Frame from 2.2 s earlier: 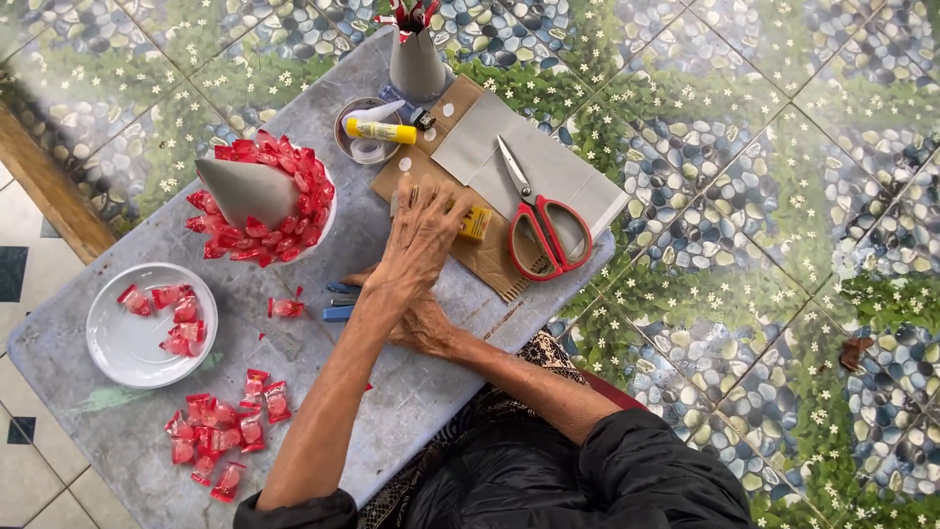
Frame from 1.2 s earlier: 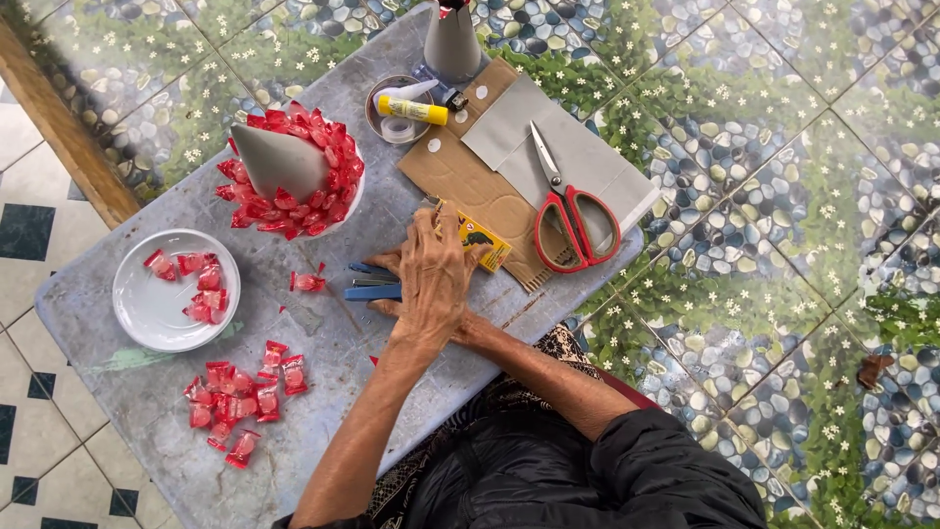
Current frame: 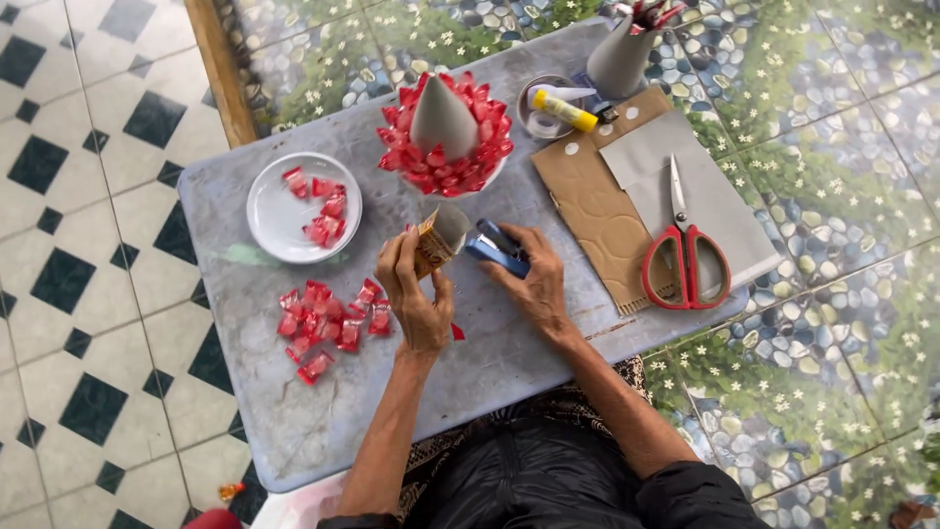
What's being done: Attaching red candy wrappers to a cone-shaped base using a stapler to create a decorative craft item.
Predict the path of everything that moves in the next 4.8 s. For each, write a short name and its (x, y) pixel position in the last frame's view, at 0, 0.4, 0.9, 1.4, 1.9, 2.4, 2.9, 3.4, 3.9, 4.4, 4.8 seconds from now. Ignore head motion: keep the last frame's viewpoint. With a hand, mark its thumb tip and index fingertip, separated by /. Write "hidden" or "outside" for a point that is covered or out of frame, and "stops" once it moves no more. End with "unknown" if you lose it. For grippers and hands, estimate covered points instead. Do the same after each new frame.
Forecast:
blue stapler: (498, 248) (506, 244) (496, 247) (495, 254) (498, 263) (496, 260) (501, 260) (495, 261) (506, 254) (513, 254) (516, 244)
small yellow 502 glue box: (438, 241) (428, 241) (417, 246) (419, 246) (424, 249) (422, 247) (428, 250) (436, 255) (434, 251) (433, 250) (447, 247)
left hand: (433, 265)/(412, 233) (414, 266)/(420, 230) (423, 253)/(436, 234) (426, 254)/(443, 239) (424, 259)/(453, 245) (425, 258)/(450, 243) (446, 261)/(455, 250) (450, 262)/(453, 250) (443, 260)/(449, 246) (440, 258)/(450, 243) (438, 254)/(444, 234)
right hand: (480, 265)/(499, 225) (498, 265)/(511, 227) (481, 269)/(496, 227) (477, 274)/(489, 232) (478, 279)/(485, 242) (478, 276)/(487, 242) (490, 270)/(493, 244) (493, 270)/(490, 243) (504, 266)/(505, 235) (502, 271)/(511, 230) (530, 260)/(521, 232)

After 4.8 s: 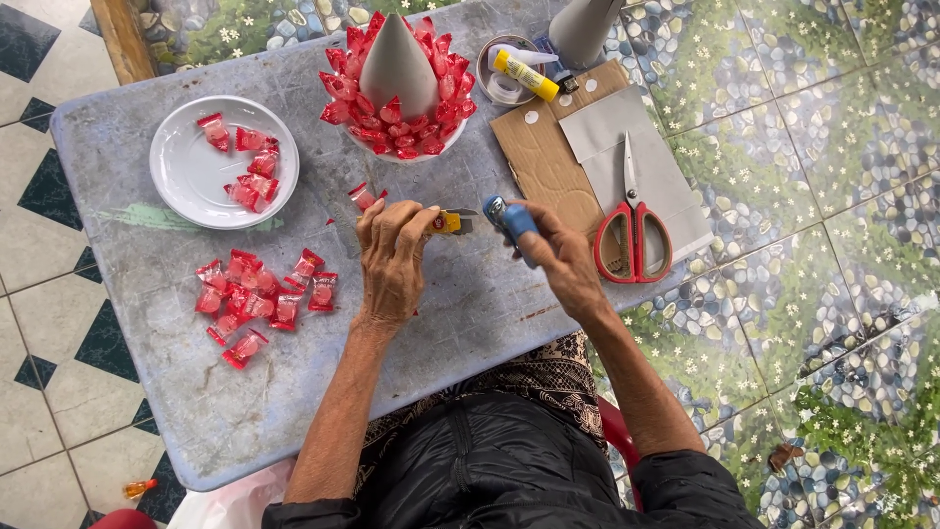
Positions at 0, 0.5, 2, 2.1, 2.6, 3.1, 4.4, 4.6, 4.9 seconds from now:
blue stapler: (511, 222) (512, 237) (508, 228) (505, 228) (487, 245) (483, 249) (515, 238) (524, 235) (534, 236)
small yellow 502 glue box: (438, 222) (440, 222) (443, 227) (445, 227) (416, 234) (409, 224) (407, 205) (453, 227) (521, 216)
left hand: (428, 229)/(436, 207) (430, 228)/(438, 204) (441, 237)/(457, 219) (442, 237)/(456, 220) (476, 251)/(471, 215) (468, 247)/(469, 225) (411, 216)/(367, 168) (443, 231)/(417, 182) (503, 212)/(502, 177)
right hand: (526, 239)/(515, 209) (529, 224)/(502, 216) (502, 240)/(503, 203) (504, 241)/(503, 206) (500, 249)/(488, 225) (496, 252)/(486, 231) (500, 251)/(522, 213) (513, 246)/(538, 214) (518, 246)/(555, 216)

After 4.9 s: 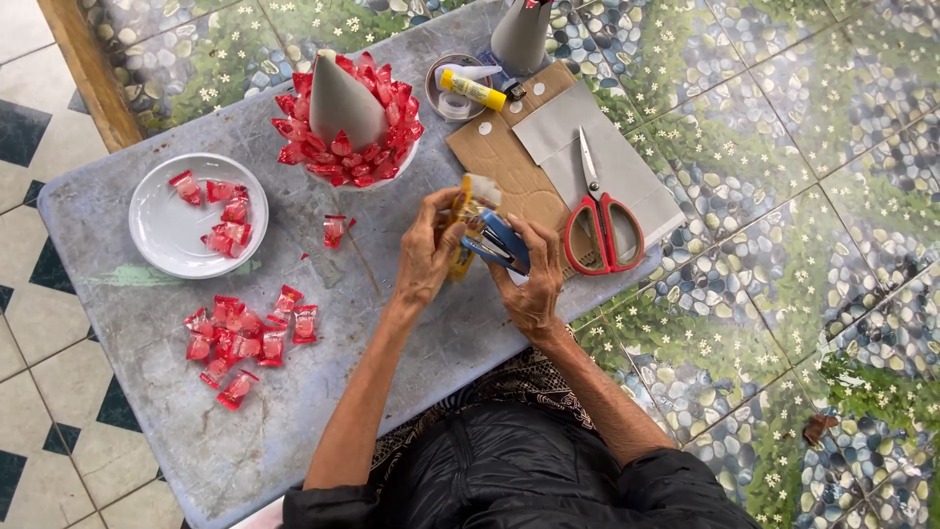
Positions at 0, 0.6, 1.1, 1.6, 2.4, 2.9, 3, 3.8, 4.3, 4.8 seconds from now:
blue stapler: (496, 241) (486, 245) (445, 233) (427, 231) (413, 228) (421, 232) (424, 228) (444, 213) (439, 215) (441, 229)
small yellow 502 glue box: (468, 225) (482, 230) (487, 220) (503, 217) (514, 205) stops
left hand: (465, 223)/(459, 189) (478, 256)/(463, 225) (430, 230)/(423, 220) (428, 233)/(414, 219) (419, 230)/(407, 226) (406, 237)/(395, 242) (408, 235)/(400, 238) (409, 228)/(373, 198) (391, 229)/(358, 197) (387, 235)/(359, 199)
right hand: (484, 253)/(513, 219) (471, 260)/(498, 221) (449, 280)/(458, 199) (466, 262)/(473, 189) (427, 222)/(414, 211) (435, 208)/(421, 199) (441, 195)/(431, 181) (497, 209)/(510, 169) (491, 219)/(527, 159) (508, 233)/(487, 203)

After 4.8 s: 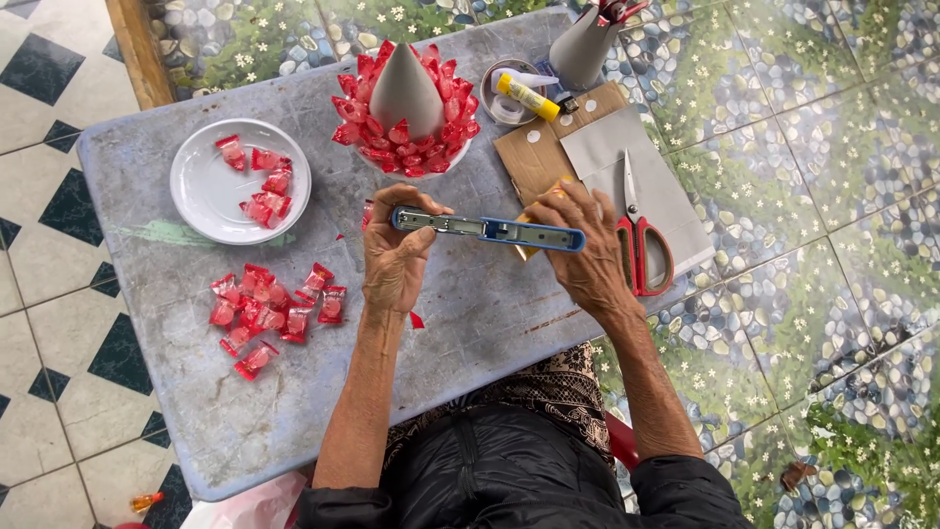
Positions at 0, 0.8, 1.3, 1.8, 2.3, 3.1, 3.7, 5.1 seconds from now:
blue stapler: (488, 229) (469, 238) (472, 249) (450, 278) (445, 278) (480, 235) (483, 239) (472, 228)
left hand: (434, 228)/(411, 188) (457, 237)/(438, 199) (457, 241)/(445, 207) (439, 213)/(434, 193) (430, 213)/(427, 195) (464, 219)/(459, 194) (455, 233)/(447, 207) (471, 240)/(474, 202)
right hand: (543, 242)/(529, 210) (501, 241)/(488, 232) (492, 268)/(477, 253) (452, 273)/(451, 259) (471, 253)/(476, 252) (476, 249)/(485, 223) (488, 247)/(499, 234) (530, 204)/(533, 195)

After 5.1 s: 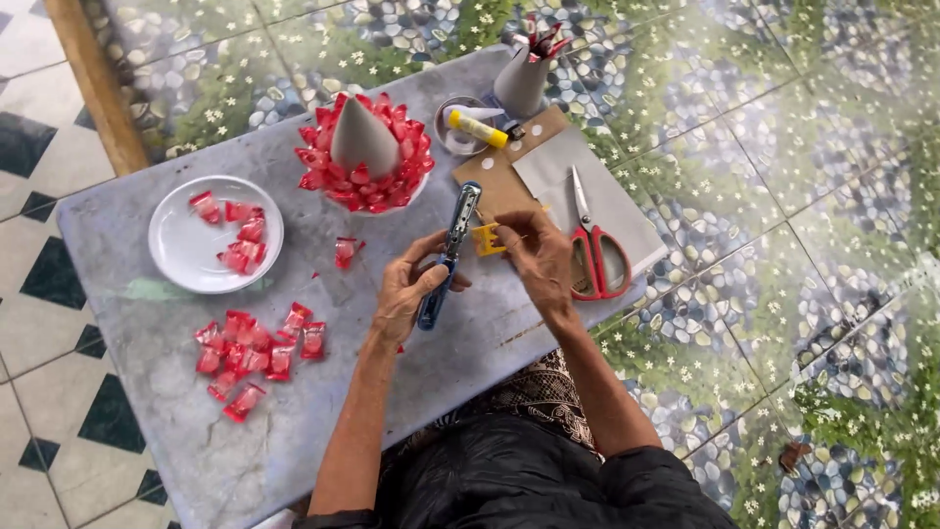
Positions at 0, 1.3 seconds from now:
right hand: (500, 228)/(502, 220) (494, 255)/(486, 244)

